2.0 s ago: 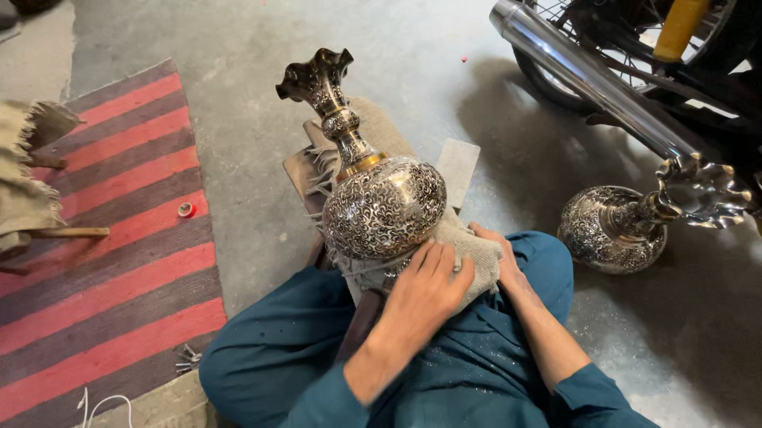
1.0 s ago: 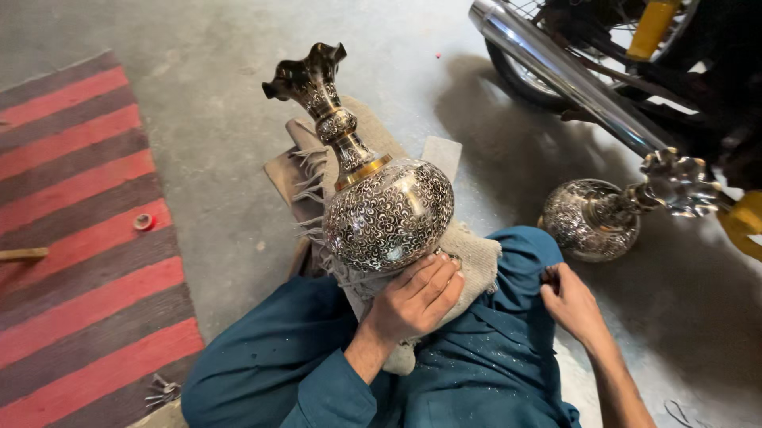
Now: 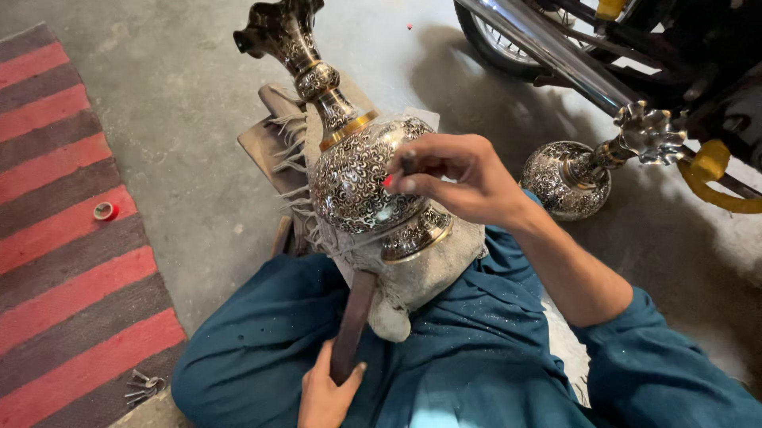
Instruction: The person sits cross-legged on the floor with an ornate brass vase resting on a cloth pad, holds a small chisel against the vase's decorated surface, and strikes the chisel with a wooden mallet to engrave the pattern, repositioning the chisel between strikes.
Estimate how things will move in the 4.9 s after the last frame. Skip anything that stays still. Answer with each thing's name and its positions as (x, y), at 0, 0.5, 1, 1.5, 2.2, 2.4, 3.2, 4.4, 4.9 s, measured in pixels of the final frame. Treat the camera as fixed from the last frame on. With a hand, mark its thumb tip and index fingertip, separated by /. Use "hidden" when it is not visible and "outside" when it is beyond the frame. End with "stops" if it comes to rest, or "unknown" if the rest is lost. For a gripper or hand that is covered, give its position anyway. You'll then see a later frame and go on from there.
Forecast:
dark wooden mallet: (350, 333) (299, 309) (274, 242) (287, 219) (280, 214) (250, 219) (260, 213) (245, 219) (258, 225)
small metal chisel: (402, 166) (358, 178) (353, 183) (352, 182) (352, 181) (352, 181) (353, 173) (348, 170) (348, 178)
left hand: (363, 364)/(343, 334) (353, 290)/(322, 267) (289, 280)/(241, 228) (259, 246)/(247, 190) (253, 249)/(237, 195) (235, 238)/(214, 190) (233, 242)/(219, 190) (238, 266)/(211, 206) (248, 276)/(227, 212)
right hand: (404, 189)/(389, 170) (367, 196)/(348, 174) (367, 200)/(343, 179) (370, 198)/(345, 179) (368, 198)/(345, 178) (369, 197)/(346, 180) (364, 195)/(340, 173) (356, 181)/(331, 157) (362, 197)/(345, 176)

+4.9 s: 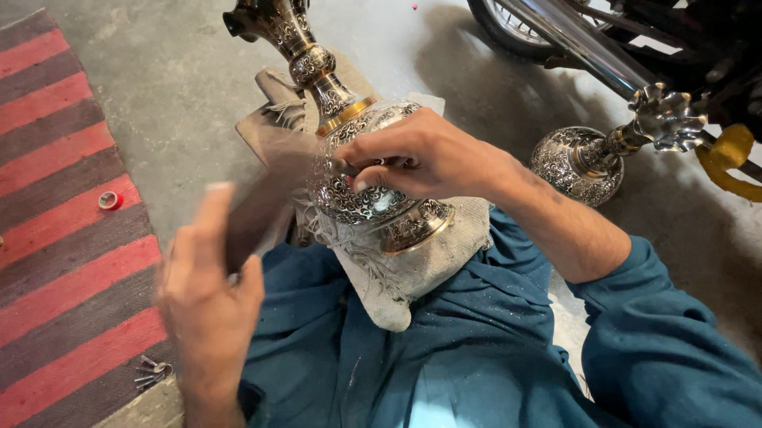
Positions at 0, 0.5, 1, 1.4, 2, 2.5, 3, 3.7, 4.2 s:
dark wooden mallet: (254, 216) (251, 210) (244, 231) (254, 223) (243, 193) (240, 181) (236, 175) (236, 173) (259, 166)
small metal chisel: (344, 168) (345, 161) (359, 151) (366, 153) (361, 156) (360, 157) (362, 157) (376, 147) (373, 148)
left hand: (246, 268)/(220, 204) (239, 260)/(212, 188) (275, 272)/(235, 227) (276, 260)/(236, 215) (247, 236)/(199, 164) (248, 222)/(191, 131) (217, 213)/(209, 140) (232, 229)/(194, 146) (232, 219)/(229, 123)
right hand: (359, 188)/(341, 166) (361, 175)/(337, 155) (366, 172)/(351, 139) (368, 171)/(350, 141) (367, 178)/(349, 150) (366, 175)/(351, 149) (365, 177)/(351, 154) (373, 163)/(368, 132) (371, 169)/(364, 144)

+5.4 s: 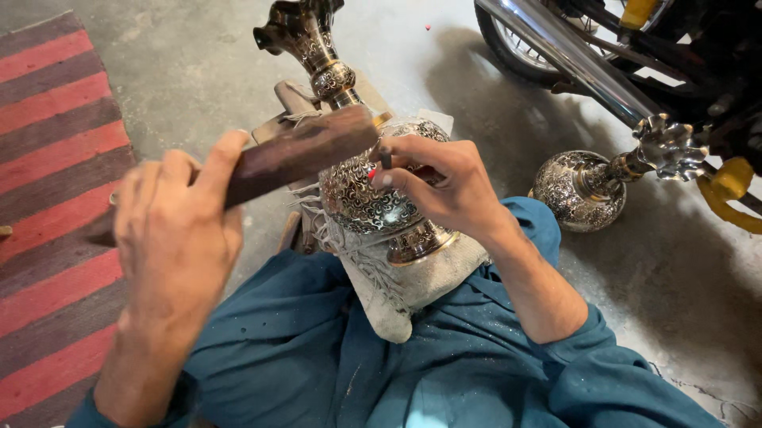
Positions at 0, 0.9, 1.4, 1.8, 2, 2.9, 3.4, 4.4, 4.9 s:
dark wooden mallet: (268, 166) (272, 131) (248, 101) (256, 142) (252, 153) (242, 134) (263, 132) (277, 117) (278, 137)
small metal chisel: (386, 159) (389, 154) (387, 154) (386, 156) (387, 155) (402, 148) (398, 147) stops
left hand: (228, 198)/(238, 132) (248, 189)/(243, 96) (251, 180)/(213, 93) (219, 167)/(228, 90) (209, 174)/(231, 110) (223, 204)/(200, 120) (242, 204)/(224, 106) (251, 187)/(243, 78) (228, 170)/(258, 90)
right hand: (385, 175)/(379, 149) (383, 172)/(384, 140) (383, 174)/(383, 141) (383, 175)/(380, 144) (386, 173)/(380, 142) (392, 165)/(387, 144) (389, 164)/(388, 145) (389, 167)/(387, 138) (388, 168)/(387, 134)

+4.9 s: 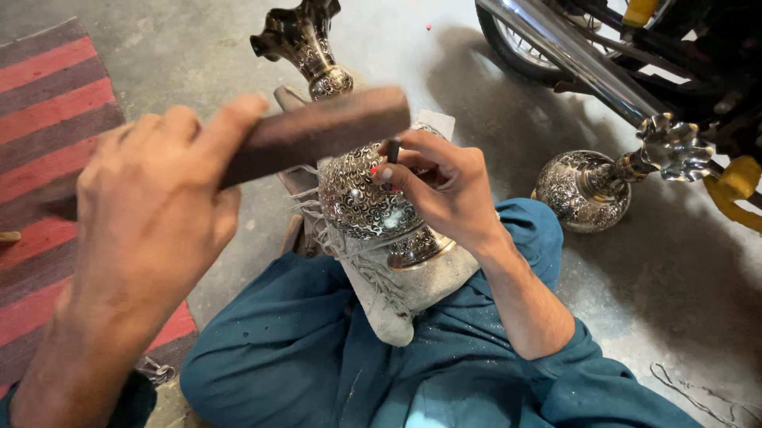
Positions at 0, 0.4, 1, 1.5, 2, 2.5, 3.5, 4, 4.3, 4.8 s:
dark wooden mallet: (274, 145) (272, 150) (267, 153) (275, 152) (271, 154) (279, 163) (276, 167) (255, 163) (262, 173) (265, 164)
small metal chisel: (393, 155) (390, 155) (387, 155) (386, 158) (384, 160) (379, 162) (375, 166) (378, 159) (376, 166) (375, 170)
left hand: (225, 179)/(253, 99) (226, 187)/(253, 108) (220, 179)/(234, 105) (240, 194)/(246, 105) (257, 209)/(250, 119) (253, 206)/(249, 117) (242, 196)/(248, 119) (254, 219)/(228, 146) (263, 228)/(233, 153) (256, 222)/(226, 129)
right hand: (386, 173)/(385, 139) (387, 171)/(388, 138) (384, 175)/(380, 147) (383, 177)/(377, 148) (384, 178)/(373, 150) (382, 177)/(373, 152) (377, 180)/(366, 156) (378, 178)/(365, 150) (375, 184)/(366, 150) (377, 187)/(365, 164)

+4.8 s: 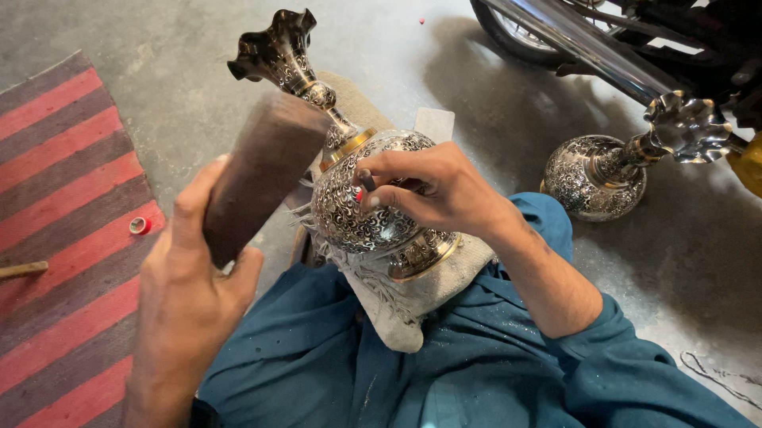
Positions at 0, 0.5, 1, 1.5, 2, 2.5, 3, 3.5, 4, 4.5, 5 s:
dark wooden mallet: (254, 188) (269, 202) (258, 204) (123, 401) hidden hidden hidden hidden hidden hidden (232, 306)
small metal chisel: (367, 182) (367, 183) (363, 182) (562, 193) hidden hidden hidden hidden hidden (548, 215) (405, 184)
left hand: (251, 246)/(210, 159) (234, 238)/(238, 167) (231, 246)/(227, 171) (187, 380)/(130, 358) (241, 387)/(186, 378) (259, 400)/(206, 397) (252, 387)/(203, 386) (237, 370)/(189, 367) (237, 363)/(188, 359) (227, 347)/(175, 341) (268, 308)/(236, 281)
right hand: (370, 199)/(356, 177) (369, 198)/(359, 179) (370, 198)/(353, 172) (559, 174)/(554, 167) (553, 253)/(546, 247) (542, 271)/(542, 267) (533, 274)/(534, 272) (545, 274)/(544, 272) (566, 268)/(567, 261) (543, 224)/(542, 207) (393, 205)/(391, 179)

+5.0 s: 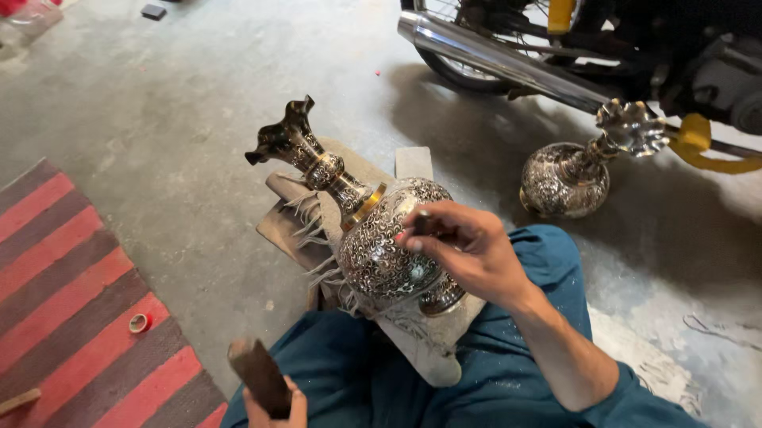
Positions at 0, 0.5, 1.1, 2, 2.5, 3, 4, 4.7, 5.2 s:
dark wooden mallet: (264, 380) (244, 285) (300, 213) (302, 207) (298, 218) (298, 207) (297, 223) (320, 358) (319, 344)
small metal chisel: (420, 225) (409, 221) (405, 221) (401, 222) (399, 223) (399, 224) (397, 230) (401, 208) (381, 234)
left hand: (300, 372)/(263, 353) (273, 321)/(241, 284) (268, 256)/(287, 172) (268, 249)/(280, 178) (265, 239)/(280, 171) (268, 246)/(281, 169) (255, 253)/(288, 175) (371, 345)/(343, 333) (359, 351)/(324, 333)
right hand: (413, 246)/(406, 223) (404, 238)/(397, 216) (398, 240)/(392, 217) (395, 244)/(388, 217) (396, 244)/(385, 220) (397, 244)/(385, 223) (393, 248)/(384, 227) (406, 236)/(384, 209) (395, 257)/(366, 230)

